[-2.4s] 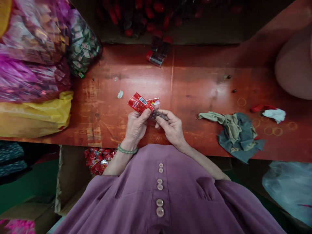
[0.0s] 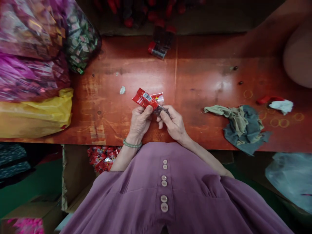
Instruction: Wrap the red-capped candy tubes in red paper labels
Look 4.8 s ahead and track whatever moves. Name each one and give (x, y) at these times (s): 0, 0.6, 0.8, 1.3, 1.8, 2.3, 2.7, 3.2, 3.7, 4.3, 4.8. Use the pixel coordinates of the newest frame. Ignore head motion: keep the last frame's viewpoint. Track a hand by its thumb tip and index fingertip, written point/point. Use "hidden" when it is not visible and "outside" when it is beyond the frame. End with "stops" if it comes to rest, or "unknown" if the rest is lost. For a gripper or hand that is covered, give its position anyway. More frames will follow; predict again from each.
red-capped candy tube: (159, 109) (161, 109) (160, 107) (157, 104) (159, 103) (158, 101) (160, 99) (156, 103) (158, 101) (160, 100) (157, 101)
red printed label sleeve: (145, 99) (147, 101) (149, 100) (142, 98) (144, 94) (144, 93) (154, 87) (145, 94) (149, 92) (150, 91) (146, 92)
left hand: (154, 105)/(156, 108) (154, 104)/(155, 105) (155, 103)/(155, 105) (150, 98)/(153, 98) (149, 98)/(150, 96) (153, 96)/(156, 94) (152, 94)/(161, 88) (152, 92)/(156, 91) (156, 95)/(161, 96) (159, 98)/(162, 103) (154, 94)/(155, 97)
right hand: (160, 112)/(157, 112) (161, 112)/(159, 111) (159, 112)/(158, 107) (161, 108)/(157, 104) (162, 108)/(159, 104) (161, 106)/(157, 104) (164, 102)/(161, 104) (159, 106)/(157, 111) (160, 104)/(158, 111) (162, 104)/(159, 105) (159, 108)/(155, 103)

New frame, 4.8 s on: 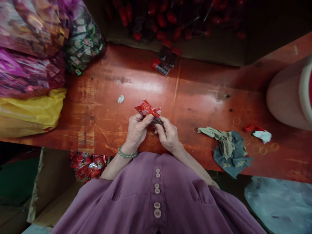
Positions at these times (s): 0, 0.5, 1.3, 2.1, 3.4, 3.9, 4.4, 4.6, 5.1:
red-capped candy tube: (155, 119) (155, 118) (157, 116) (155, 116) (139, 138) hidden hidden hidden hidden
red printed label sleeve: (146, 110) (146, 108) (151, 109) (150, 111) (137, 137) hidden hidden hidden hidden
left hand: (153, 114)/(154, 115) (157, 111)/(159, 108) (158, 115)/(163, 115) (159, 115)/(161, 114) (138, 150)/(145, 141) (82, 163)/(63, 155) unknown
right hand: (156, 125)/(153, 119) (158, 122)/(152, 119) (162, 120)/(159, 115) (161, 121)/(160, 121) (144, 147)/(149, 143) (155, 132)/(155, 134) (157, 121)/(152, 118) (157, 120)/(152, 118) (158, 103)/(157, 104)

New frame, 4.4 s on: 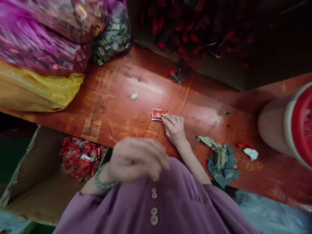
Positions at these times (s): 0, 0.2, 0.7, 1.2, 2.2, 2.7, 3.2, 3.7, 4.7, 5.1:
red-capped candy tube: (175, 76) (175, 76) (175, 76) (173, 79) (182, 119) (178, 135) (176, 134) (175, 134) (163, 129) (163, 127)
red printed label sleeve: (160, 115) (160, 115) (160, 115) (160, 115) (165, 116) (165, 131) (164, 131) (165, 133) (150, 117) (148, 114)
right hand: (164, 122)/(159, 118) (164, 121)/(159, 119) (170, 105)/(168, 106) (172, 80)/(172, 78) (180, 119)/(176, 110) (178, 132)/(170, 124) (174, 130)/(167, 126) (174, 128)/(165, 126) (159, 135)/(158, 119) (159, 133)/(160, 119)

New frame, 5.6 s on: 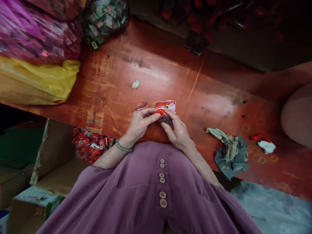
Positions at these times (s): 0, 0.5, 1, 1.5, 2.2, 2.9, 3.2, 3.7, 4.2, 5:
red-capped candy tube: (164, 117) (167, 115) (182, 117) (167, 120) (168, 119) (164, 124) (164, 127) (163, 127) (163, 128) (167, 125)
red printed label sleeve: (143, 107) (145, 115) (148, 115) (147, 123) (150, 123) (151, 123) (153, 126) (150, 127) (151, 129) (156, 125)
left hand: (162, 116)/(161, 112) (144, 129)/(144, 126) (143, 119)/(149, 115) (147, 124)/(152, 125) (153, 125)/(153, 126) (153, 125)/(155, 124) (154, 127)/(155, 127) (157, 130)/(156, 127) (159, 131)/(157, 131) (165, 127)/(161, 128)
right hand: (163, 124)/(162, 110) (166, 120)/(167, 108) (168, 124)/(173, 123) (152, 121)/(158, 122) (154, 121)/(158, 120) (160, 130)/(152, 120) (160, 131)/(154, 126) (160, 130)/(158, 129) (157, 134)/(161, 130) (158, 134)/(163, 123)

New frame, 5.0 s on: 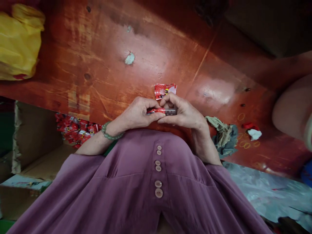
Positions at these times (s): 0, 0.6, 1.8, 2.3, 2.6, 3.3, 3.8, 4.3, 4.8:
red-capped candy tube: (167, 112) (162, 101) (157, 102) (143, 116) hidden hidden hidden hidden hidden
red printed label sleeve: (154, 111) (147, 90) (141, 96) (137, 115) hidden hidden hidden hidden hidden
red-capped candy tube: (217, 7) (217, 7) (217, 7) (217, 7) (217, 7) (217, 7) (220, 14) (215, 29) (192, 112)
red printed label sleeve: (165, 91) (165, 91) (165, 91) (165, 91) (165, 91) (165, 91) (165, 91) (168, 92) (170, 102)
left hand: (165, 114)/(160, 115) (160, 98)/(157, 102) (155, 98)/(155, 100) (146, 122)/(151, 120) unknown
right hand: (157, 121)/(162, 110) (168, 92)/(161, 96) (158, 106)/(160, 97) (143, 125)/(154, 116) (139, 134)/(144, 129) (169, 100)/(165, 96) (210, 22)/(215, 26) (212, 26)/(220, 14) (196, 114)/(187, 98)

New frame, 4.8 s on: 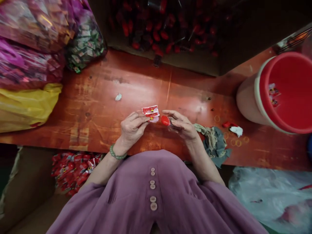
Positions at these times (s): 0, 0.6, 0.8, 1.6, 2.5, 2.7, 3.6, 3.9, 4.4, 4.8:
red-capped candy tube: (168, 121) (162, 129) (160, 129) (154, 125) (143, 121) (142, 121) (143, 116) (142, 116) (138, 120) (73, 160)
red printed label sleeve: (152, 118) (153, 129) (152, 129) (140, 119) (129, 113) (130, 112) (133, 109) (135, 113) (137, 119) (72, 158)
left hand: (148, 120)/(151, 119) (150, 131)/(152, 129) (150, 130)/(153, 126) (145, 129)/(142, 116) (136, 117)/(137, 118) (138, 116)/(139, 118) (141, 114)/(141, 113) (141, 116)/(142, 117) (141, 125)/(144, 124) (87, 159)/(81, 166)
right hand: (170, 122)/(162, 112) (162, 128)/(155, 126) (159, 128)/(154, 125) (151, 129)/(148, 117) (144, 127)/(143, 118) (144, 127)/(142, 116) (142, 121)/(142, 112) (141, 122)/(143, 116) (136, 133)/(146, 127) (151, 123)/(151, 113)

